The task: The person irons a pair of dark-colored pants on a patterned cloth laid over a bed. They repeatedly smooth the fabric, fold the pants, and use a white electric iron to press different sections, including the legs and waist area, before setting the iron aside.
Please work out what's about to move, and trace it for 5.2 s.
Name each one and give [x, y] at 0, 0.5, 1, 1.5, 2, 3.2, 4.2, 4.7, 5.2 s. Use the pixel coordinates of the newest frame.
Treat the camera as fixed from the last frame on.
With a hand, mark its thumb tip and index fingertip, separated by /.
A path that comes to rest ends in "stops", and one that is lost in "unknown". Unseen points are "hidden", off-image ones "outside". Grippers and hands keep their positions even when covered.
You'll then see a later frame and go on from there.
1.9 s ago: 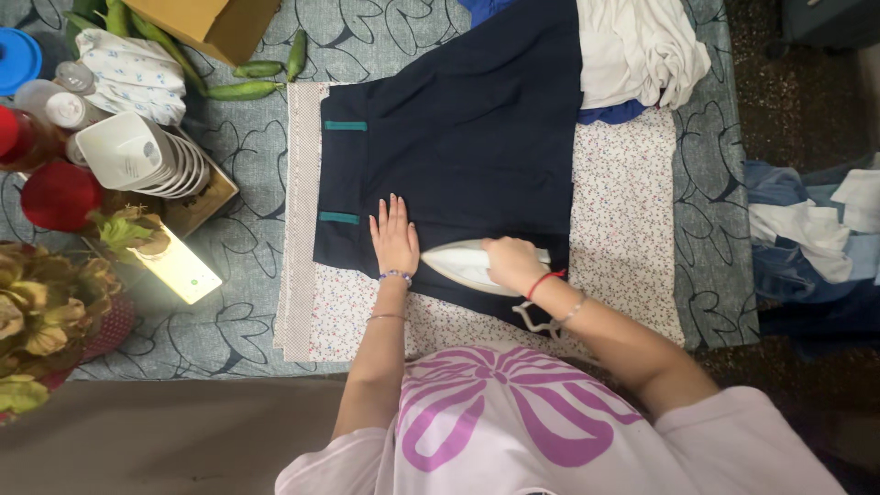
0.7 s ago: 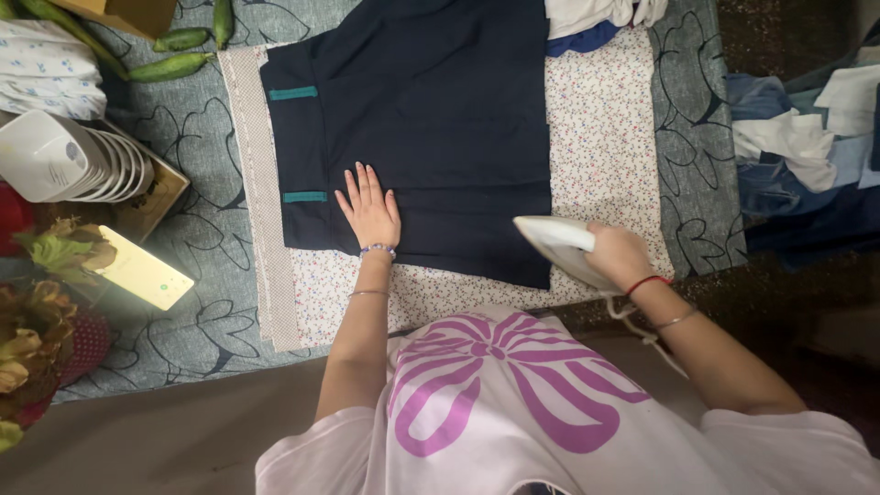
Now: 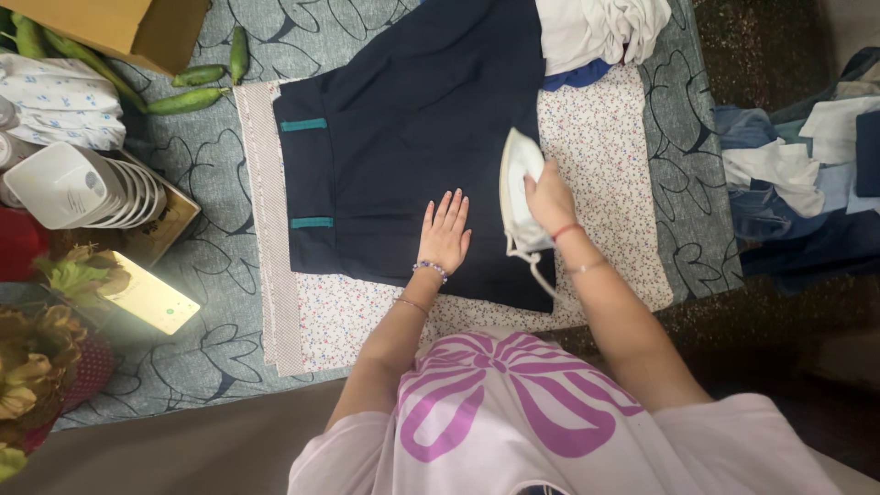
white electric iron: [525, 190] [537, 177] [540, 169] [535, 205] [534, 221] [464, 170] [384, 184] [365, 203] [357, 210]
navy garment with teal belt loops: [424, 162] [424, 162] [424, 162] [424, 162] [424, 162] [419, 173] [417, 154] [419, 148] [417, 142]
left hand: [469, 231]/[464, 197] [524, 284]/[528, 249] [528, 273]/[541, 244] [492, 219]/[488, 184] [487, 220]/[481, 185] [285, 192]/[281, 209] [291, 185]/[286, 190] [296, 183]/[284, 187] [302, 202]/[292, 204]
right hand: [526, 173]/[548, 163] [538, 161]/[556, 151] [539, 148]/[551, 140] [535, 199]/[550, 188] [535, 208]/[555, 193] [456, 153]/[473, 150] [367, 165]/[386, 156] [349, 183]/[367, 175] [342, 196]/[360, 182]

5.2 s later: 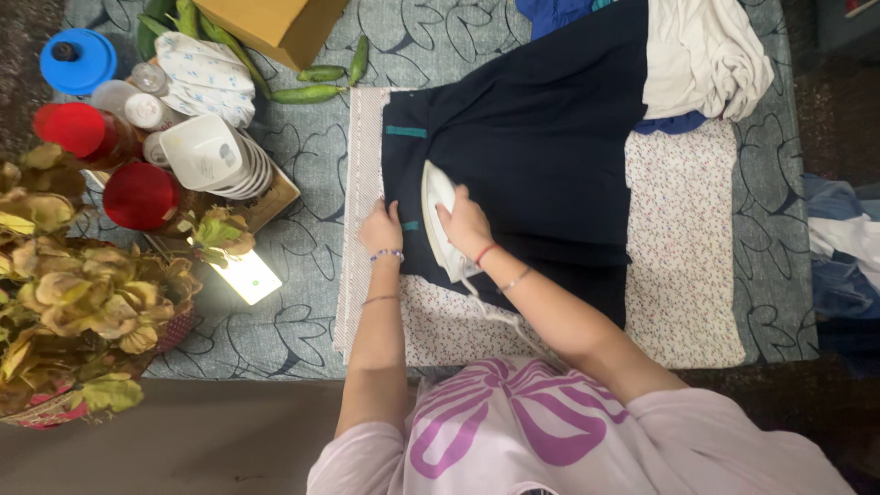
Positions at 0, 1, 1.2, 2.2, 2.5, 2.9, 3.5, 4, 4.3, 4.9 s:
white electric iron: [448, 220] [475, 239] [511, 256] [603, 243] [610, 263] [627, 263] [619, 258] [535, 296] [478, 282] [475, 279]
navy garment with teal belt loops: [520, 168] [520, 178] [520, 178] [520, 178] [520, 178] [520, 178] [520, 178] [501, 191] stops
left hand: [394, 202]/[383, 202] [419, 216]/[422, 195] [423, 215]/[423, 193] [545, 239]/[534, 204] [550, 239]/[538, 204] [565, 245]/[558, 209] [546, 238]/[533, 202] [361, 252]/[349, 260] [371, 249]/[359, 255] [372, 250]/[360, 255]
right hand: [439, 204]/[456, 195] [467, 225]/[486, 217] [500, 237]/[519, 233] [594, 229]/[613, 229] [597, 248]/[616, 245] [616, 247]/[635, 243] [620, 260]/[629, 239] [553, 301]/[537, 280] [495, 282]/[481, 262] [492, 280]/[480, 262]

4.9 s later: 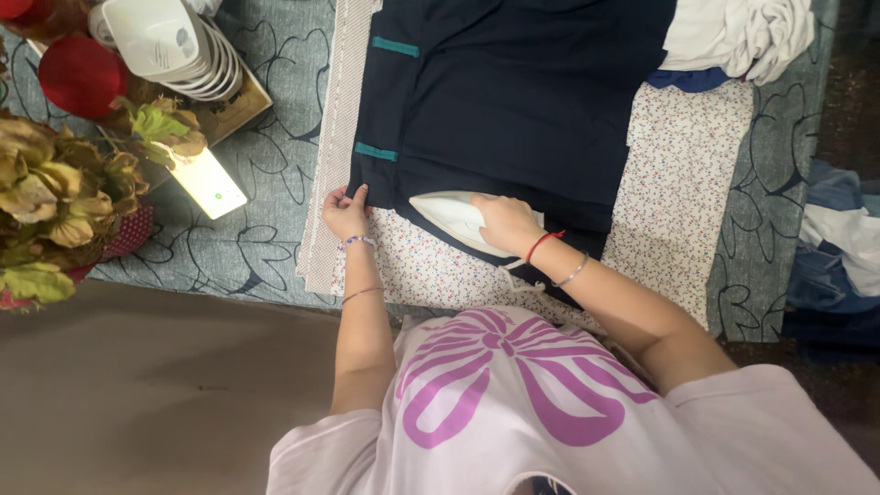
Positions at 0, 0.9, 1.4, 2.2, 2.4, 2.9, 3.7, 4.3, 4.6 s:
white electric iron: [469, 223] [563, 252] [767, 230] [705, 223] stops
navy garment with teal belt loops: [509, 131] [511, 128] [518, 131] [518, 141] [515, 145] [518, 147] [507, 235] [505, 221] [499, 213]
left hand: [365, 185]/[352, 190] [370, 185]/[353, 186] [353, 174]/[357, 186] [370, 131]/[366, 149] [386, 116]/[371, 131] [374, 125]/[367, 139] [352, 177]/[356, 194] [388, 118]/[376, 114] [444, 141]/[432, 102]
right hand: [487, 228]/[477, 208] [580, 255]/[573, 239] [709, 230]/[735, 224] [623, 172]/[659, 175] [613, 161]/[632, 176] [625, 185]/[643, 183] [643, 183]/[655, 183] [626, 109]/[643, 112] [569, 123]/[598, 86]

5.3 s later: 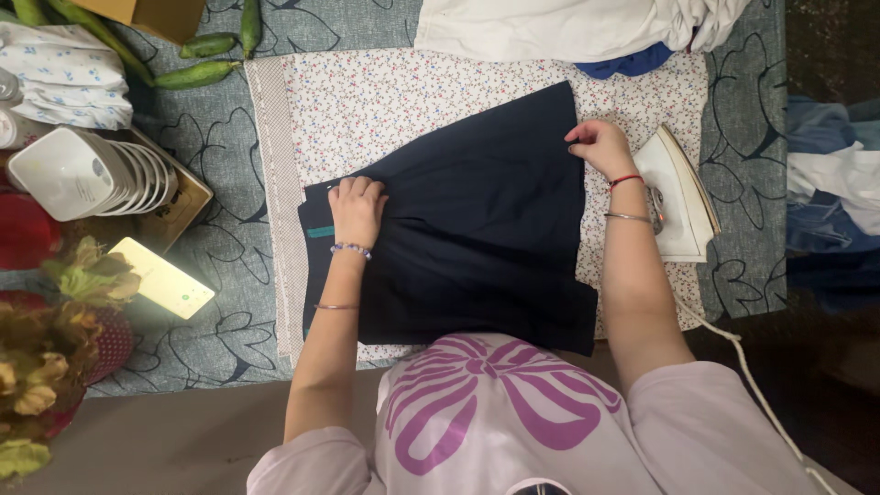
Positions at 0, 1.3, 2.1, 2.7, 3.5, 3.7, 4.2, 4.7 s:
white electric iron: [674, 201] [674, 201] [674, 201] [674, 201] [674, 201] [674, 201] [674, 201] [700, 186]
left hand: [386, 196]/[382, 186] [405, 175]/[387, 138] [395, 212]/[393, 205] [395, 212]/[393, 206] [399, 195]/[393, 172] [482, 191]/[467, 153] [477, 177]/[453, 135] [619, 210]/[629, 161]
right hand: [570, 152]/[567, 139] [539, 103]/[564, 64] [568, 186]/[574, 170] [571, 180]/[568, 164] [548, 131]/[552, 123] [517, 149]/[530, 119] [597, 172]/[626, 148] [648, 198]/[674, 177]

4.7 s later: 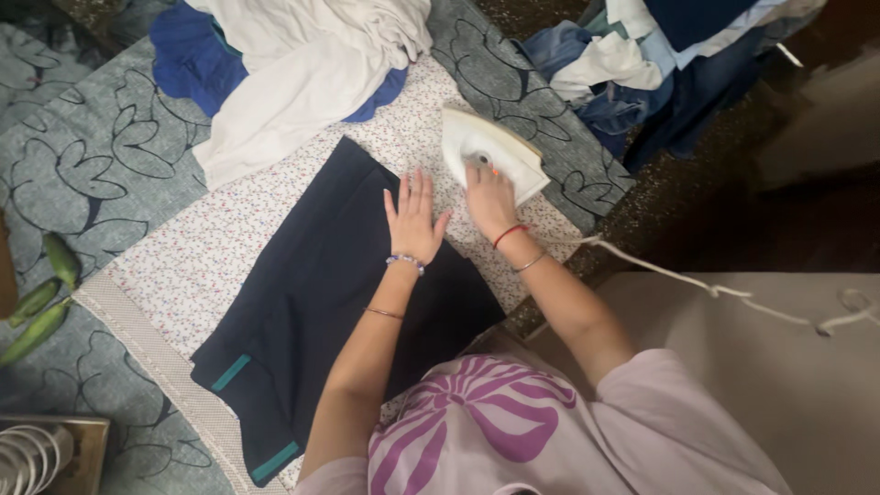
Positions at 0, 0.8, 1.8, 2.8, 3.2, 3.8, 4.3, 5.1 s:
white electric iron: [491, 155] [376, 211] [369, 220] [367, 230] [349, 240] [331, 260] [312, 268] [297, 313]
left hand: [447, 213]/[423, 176] [352, 275]/[320, 259] [352, 257]/[326, 237] [348, 252]/[318, 233] [322, 268]/[285, 255] [313, 271]/[276, 260] [208, 365]/[208, 389] [206, 359]/[221, 371]
right hand: [467, 188]/[469, 163] [369, 202]/[381, 184] [355, 201]/[367, 182] [353, 212]/[365, 197] [336, 226]/[350, 213] [323, 254]/[335, 241] [304, 263]/[315, 250] [287, 307]/[293, 289]

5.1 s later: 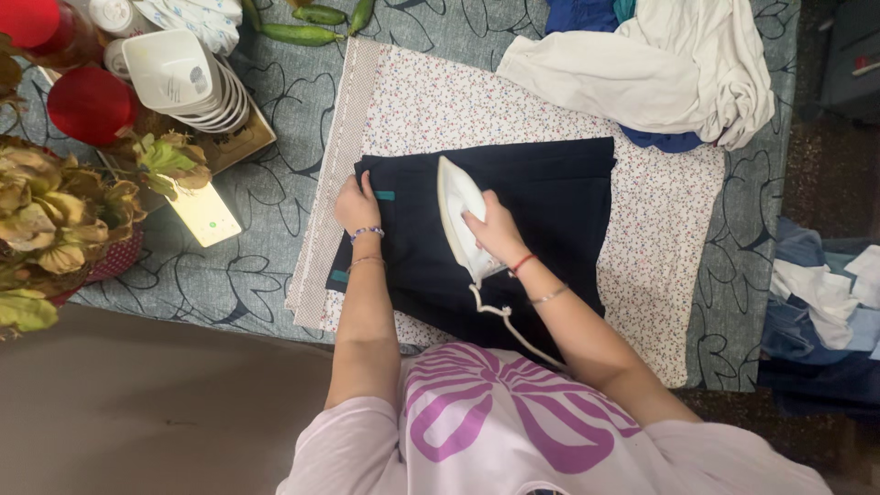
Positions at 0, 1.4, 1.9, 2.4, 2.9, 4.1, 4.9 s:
white electric iron: [469, 217] [477, 227] [514, 225] [578, 208] [606, 197] [560, 211] [519, 202]
left hand: [365, 170]/[359, 186] [417, 187]/[405, 166] [462, 206]/[444, 173] [521, 228]/[508, 188] [521, 228]/[507, 187] [462, 222]/[440, 188] [374, 199]/[346, 201]
right hand: [465, 205]/[479, 198] [486, 227]/[476, 216] [533, 225]/[532, 215] [590, 209]/[603, 201] [623, 197]/[636, 188] [574, 211]/[584, 201] [536, 198]/[540, 186]

